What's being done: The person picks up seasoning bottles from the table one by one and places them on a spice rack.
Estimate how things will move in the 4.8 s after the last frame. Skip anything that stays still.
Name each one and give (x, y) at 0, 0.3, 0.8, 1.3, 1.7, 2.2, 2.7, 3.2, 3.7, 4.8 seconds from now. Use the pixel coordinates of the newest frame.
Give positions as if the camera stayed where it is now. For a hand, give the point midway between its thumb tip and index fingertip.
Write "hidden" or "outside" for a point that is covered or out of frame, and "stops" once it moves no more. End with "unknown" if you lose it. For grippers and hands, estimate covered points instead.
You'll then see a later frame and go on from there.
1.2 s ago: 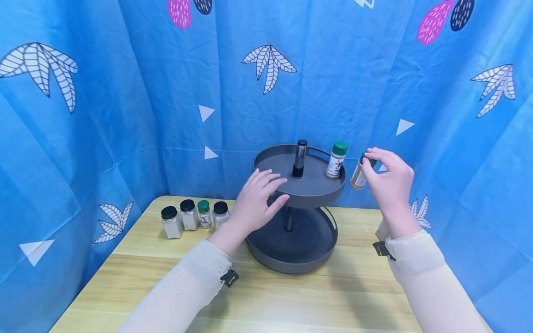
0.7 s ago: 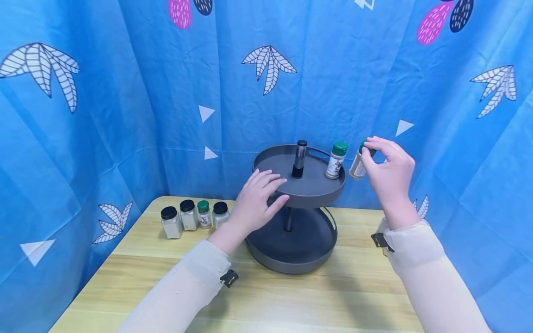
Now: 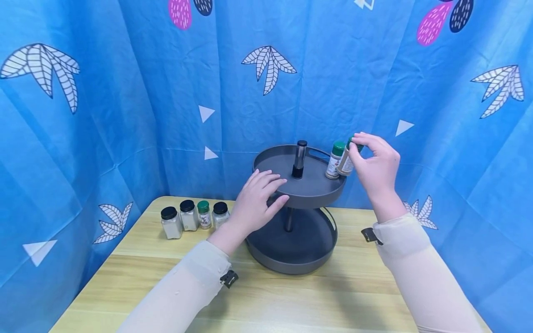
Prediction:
green-capped brown spice bottle: (347, 161) (343, 162) (340, 165) (338, 169) stops
right hand: (350, 138) (345, 140) (340, 146) (338, 150) (336, 151) (336, 152) (336, 152) (336, 152) (338, 152) (346, 162)

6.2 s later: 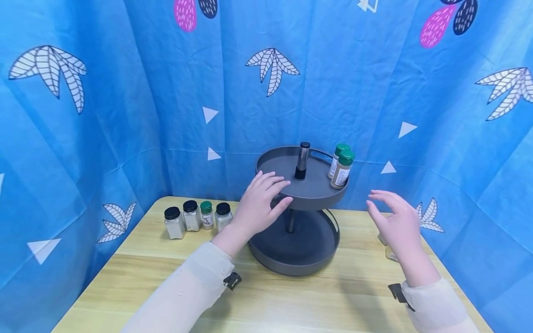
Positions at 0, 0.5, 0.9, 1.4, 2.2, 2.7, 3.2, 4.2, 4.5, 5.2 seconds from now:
right hand: (367, 199) (374, 213) (380, 220) (390, 224) (397, 231) (400, 233) stops

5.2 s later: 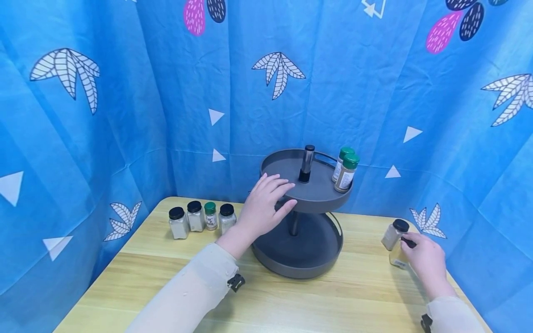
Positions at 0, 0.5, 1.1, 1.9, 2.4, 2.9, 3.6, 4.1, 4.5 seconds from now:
black-capped yellow spice jar: (399, 254) (400, 255) (402, 251) (405, 237) (404, 229) (405, 219) (400, 205) (396, 198) (390, 192)
right hand: (401, 241) (401, 241) (405, 235) (409, 219) (411, 209) (413, 200) (411, 185) (407, 177) (400, 171)

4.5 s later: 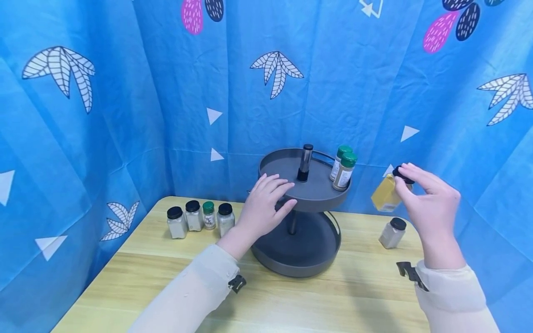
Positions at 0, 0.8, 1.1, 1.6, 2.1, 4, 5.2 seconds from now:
black-capped yellow spice jar: (388, 191) (377, 183) (371, 180) (364, 175) (353, 170) (336, 178) (337, 179)
right hand: (398, 171) (384, 163) (378, 159) (371, 154) (360, 150) (336, 161) (335, 162)

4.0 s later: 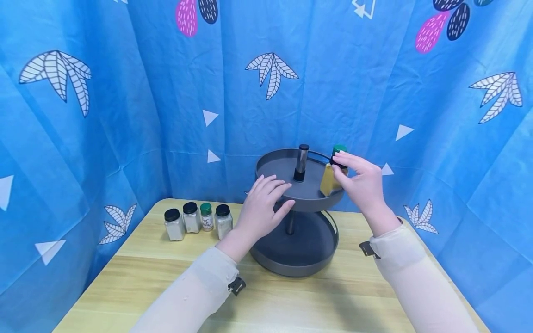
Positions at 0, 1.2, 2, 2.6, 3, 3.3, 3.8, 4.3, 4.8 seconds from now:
right hand: (331, 161) (331, 161) (338, 162) (350, 168) (360, 175) (366, 180) (371, 189) (379, 198) (386, 204)

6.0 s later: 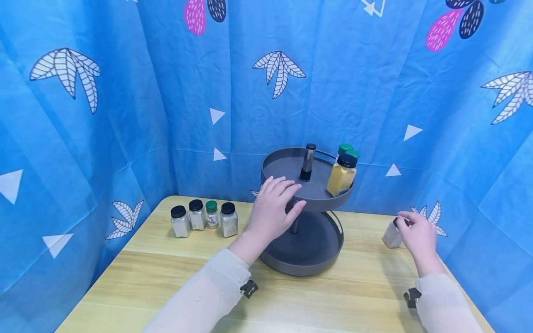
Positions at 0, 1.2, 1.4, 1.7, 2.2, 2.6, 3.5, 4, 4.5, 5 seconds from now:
right hand: (398, 215) (394, 220) (393, 221) (393, 221) (393, 221) (393, 221) (392, 222) (389, 221) (388, 219) (389, 216)

